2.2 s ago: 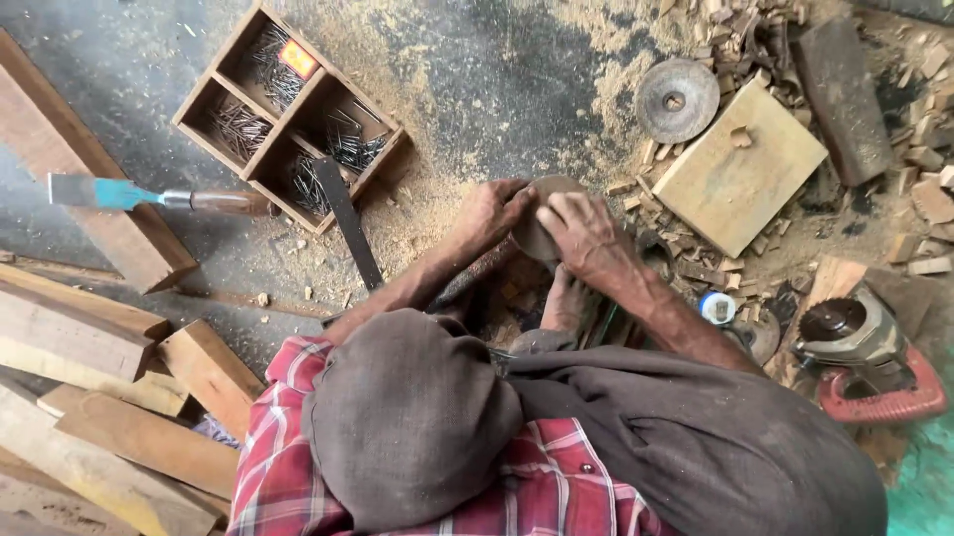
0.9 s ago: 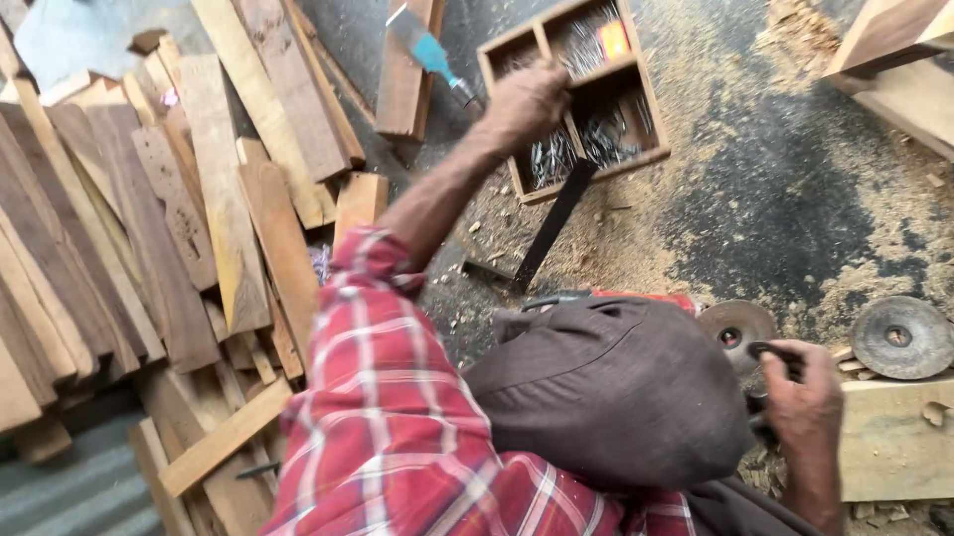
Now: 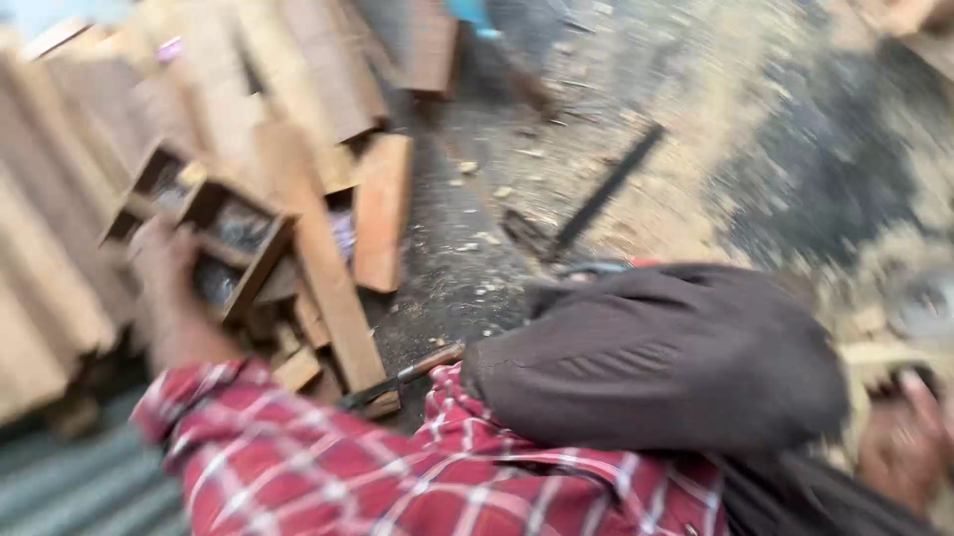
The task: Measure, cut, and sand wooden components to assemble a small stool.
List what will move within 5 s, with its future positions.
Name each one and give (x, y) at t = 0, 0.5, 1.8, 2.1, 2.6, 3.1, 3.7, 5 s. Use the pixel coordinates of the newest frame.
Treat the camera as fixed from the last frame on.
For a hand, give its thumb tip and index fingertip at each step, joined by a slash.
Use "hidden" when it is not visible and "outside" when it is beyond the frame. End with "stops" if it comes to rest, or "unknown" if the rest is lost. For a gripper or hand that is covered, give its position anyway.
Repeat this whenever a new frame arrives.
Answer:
wooden compartment box of nails: (198, 234) hidden (358, 271) stops
grey sanding disc: (927, 305) (927, 305) (744, 338) (754, 346) (744, 347) (747, 346) (752, 351) hidden
red angle grinder: (623, 266) (623, 266) (623, 266) (630, 330) (628, 332) (641, 322) (645, 326) (652, 326)
small dark lock nut: (903, 381) outside (876, 410) (843, 375) (807, 365) (803, 361) (813, 361) hidden
left hand: (187, 229)/(175, 223) (478, 133)/(516, 100) (817, 349)/(828, 318) (808, 344)/(812, 310) (807, 341)/(798, 309) (789, 306)/(771, 309) (785, 320)/(781, 317) (781, 328)/(788, 312)
right hand: (916, 391)/(914, 381) outside (871, 398)/(883, 395) (826, 377)/(872, 370) (788, 373)/(826, 354) (782, 372)/(827, 359) (789, 360)/(837, 363) (806, 338)/(794, 317)

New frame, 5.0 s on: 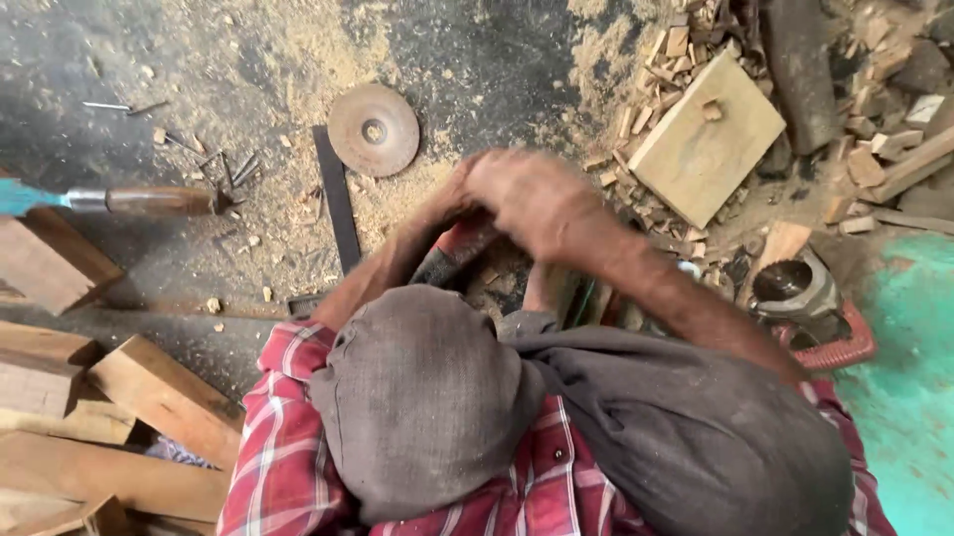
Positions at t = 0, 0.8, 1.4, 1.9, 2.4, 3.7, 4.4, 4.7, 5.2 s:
grey sanding disc: hidden (538, 189) (536, 199) (533, 200) (530, 204) (532, 202) (531, 207) (530, 208) (524, 201)
small dark lock nut: hidden (539, 191) (537, 200) stops
left hand: (516, 174)/(516, 153) (513, 167)/(505, 145) (510, 178)/(508, 157) (513, 179)/(506, 158) (504, 182)/(501, 162) (510, 181)/(506, 164) (507, 182)/(507, 165) (510, 183)/(508, 165) (505, 192)/(517, 179)
right hand: (500, 195)/(478, 187) (596, 185)/(597, 195) (571, 213)/(582, 192) (582, 231)/(571, 221) (580, 209)/(579, 186) (544, 134)/(527, 137) (522, 147)/(518, 148) (532, 163)/(526, 172) (554, 223)/(564, 182)

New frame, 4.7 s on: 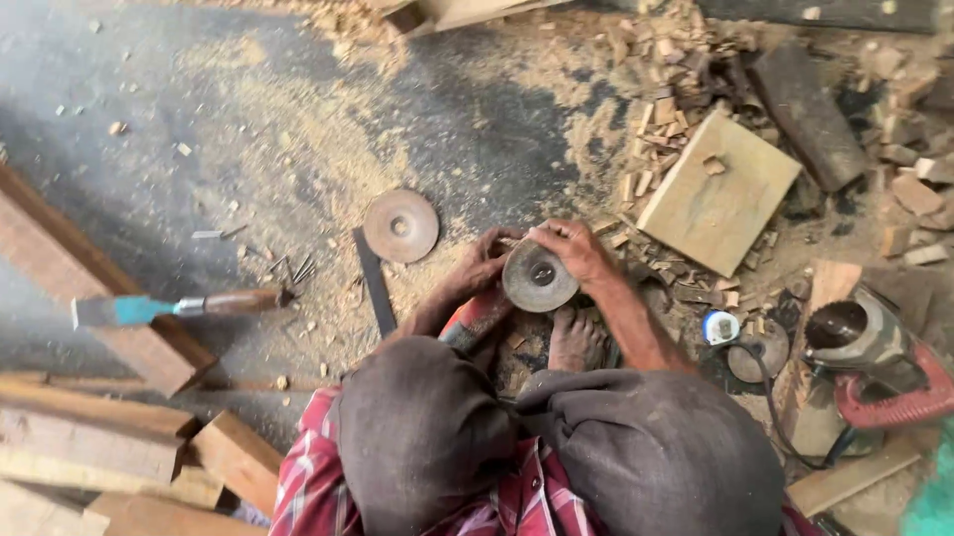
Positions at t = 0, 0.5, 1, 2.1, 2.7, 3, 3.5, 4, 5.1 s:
red angle grinder: (481, 313) (476, 313) (498, 288) outside outside (798, 41) (499, 112) (458, 112) (433, 79)
left hand: (518, 254)/(518, 237) (512, 264)/(522, 250) (490, 246)/(480, 220) (653, 130)/(651, 127) (613, 104)/(620, 122) (585, 177)/(564, 162) (344, 50)/(324, 39) (304, 78)/(291, 68) (288, 46)/(272, 50)
right hand: (534, 234)/(533, 242) (579, 283)/(584, 243) (588, 253)/(583, 240) (736, 74)/(763, 14) (709, 23)/outside (695, 136)/(698, 92) (485, 207)/(488, 151) (458, 202)/(460, 154) (439, 166)/(441, 120)

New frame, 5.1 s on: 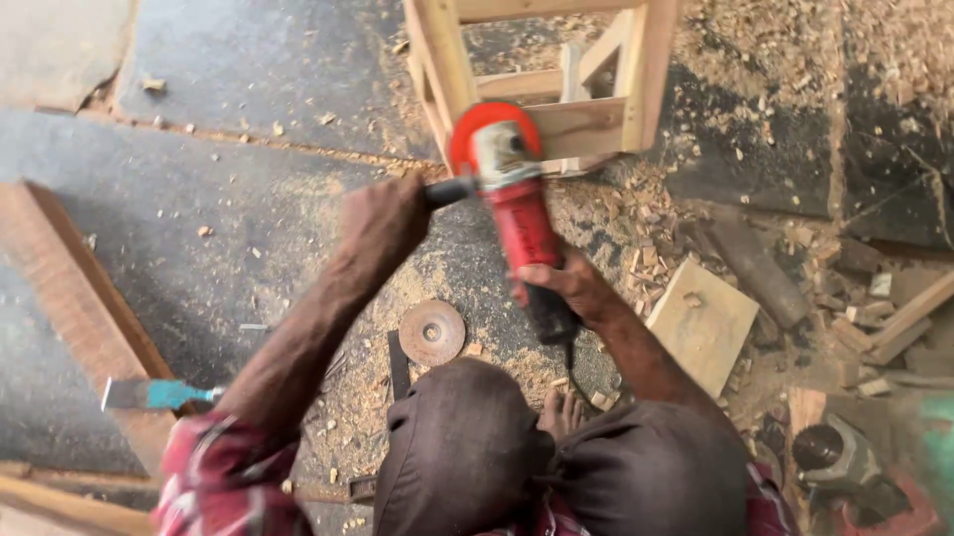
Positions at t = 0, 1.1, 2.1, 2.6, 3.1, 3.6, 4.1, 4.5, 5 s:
red angle grinder: (520, 223) (570, 249) (466, 163) (505, 83) (478, 36) (479, 93) (647, 128) (766, 220) (788, 231)
wooden stool frame: (544, 77) (544, 77) (544, 77) (544, 77) (544, 77) (544, 77) (544, 77) (544, 77) (499, 216)
left hand: (424, 196)/(409, 197) (463, 223)/(452, 223) (358, 143)/(345, 159) (394, 67)/(382, 75) (368, 26)/(359, 33) (377, 75)/(361, 93) (545, 58)/(538, 44) (546, 116)/(494, 117) (521, 305)/(474, 292)
right hand: (530, 271)/(519, 250) (586, 304)/(565, 287) (485, 216)/(475, 205) (522, 131)/(506, 137) (495, 82)/(487, 105) (493, 143)/(485, 131) (641, 190)/(618, 192) (744, 286)/(705, 260) (772, 297)/(731, 283)

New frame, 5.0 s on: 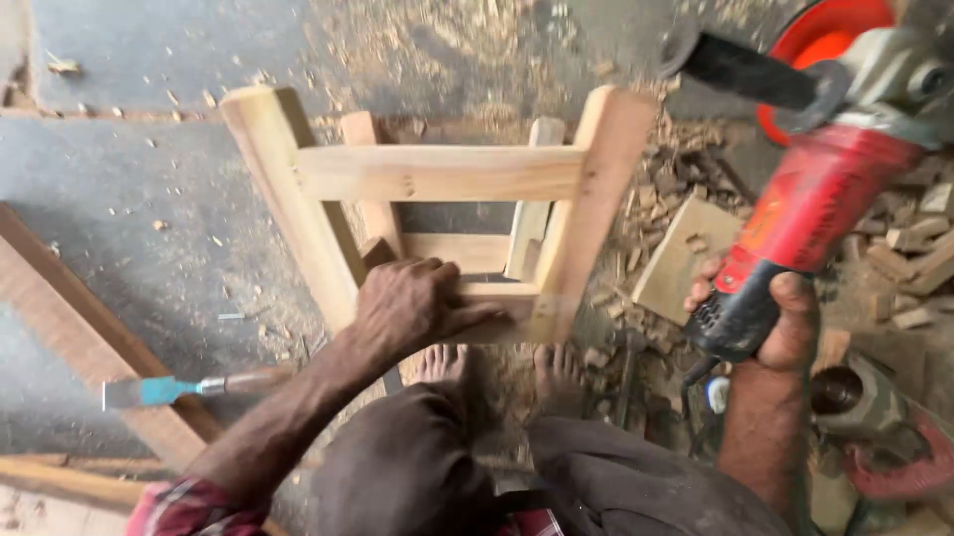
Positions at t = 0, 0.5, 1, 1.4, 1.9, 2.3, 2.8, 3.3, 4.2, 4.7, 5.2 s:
red angle grinder: (812, 194) (882, 188) (668, 393) (656, 305) (656, 280) (635, 278) (467, 293) (395, 297) (496, 422) (469, 417) (553, 423)
wooden stool frame: (447, 216) (475, 217) (456, 230) stops
left hand: (491, 304)/(441, 286) (514, 271)/(453, 269) (568, 416)/(526, 353) (552, 241)/(539, 219) (524, 208)/(503, 197) (497, 214)/(481, 212) (362, 272)/(339, 264) (279, 276)/(271, 273) (384, 393)/(373, 391) (372, 397)/(355, 390) (448, 380)/(435, 371)
right hand: (785, 283)/(737, 254) (896, 183)/(858, 186) (672, 468)/(647, 417) (669, 415)/(632, 368) (676, 390)/(641, 355) (648, 383)/(617, 345) (492, 409)/(485, 353) (408, 407)/(410, 349) (508, 495)/(500, 457) (487, 499)/(481, 458) (567, 506)/(554, 458)

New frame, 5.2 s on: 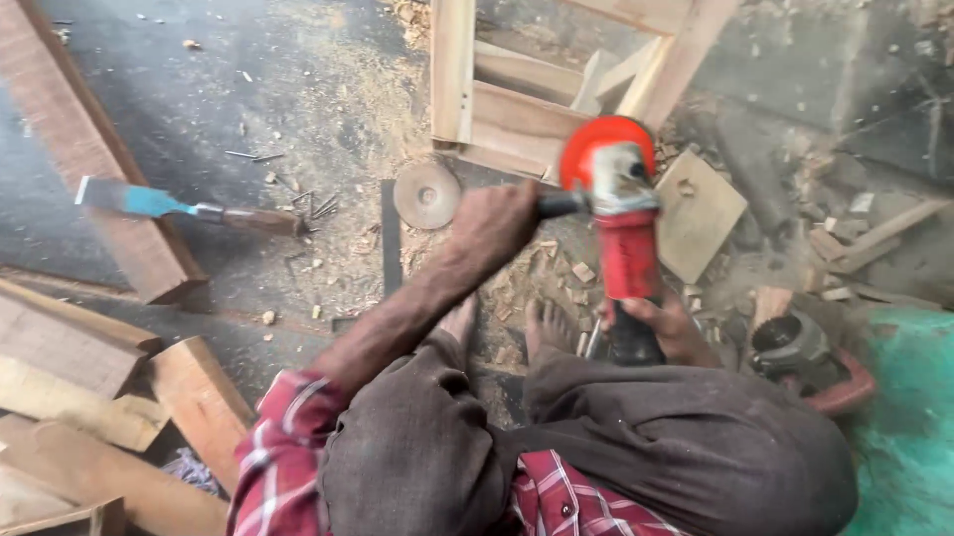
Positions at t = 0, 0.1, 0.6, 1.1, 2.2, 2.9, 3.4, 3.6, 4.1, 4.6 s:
red angle grinder: (626, 250) (658, 263) (597, 223) (541, 215) (634, 265) (678, 254) (581, 226) (628, 255) (705, 180) (723, 134)
left hand: (533, 207)/(520, 200) (561, 209)/(551, 199) (499, 183)/(487, 178) (448, 189)/(434, 191) (539, 219)/(523, 217) (577, 202)/(560, 198) (491, 194)/(476, 195) (533, 212)/(522, 208) (609, 121)/(588, 113) (618, 72)/(599, 75)
right hand: (630, 308)/(616, 286) (652, 314)/(637, 291) (604, 282)/(590, 260) (558, 271)/(547, 251) (635, 317)/(616, 299) (679, 308)/(659, 285) (600, 286)/(587, 253) (642, 312)/(622, 293) (713, 240)/(688, 221) (730, 183)/(696, 180)

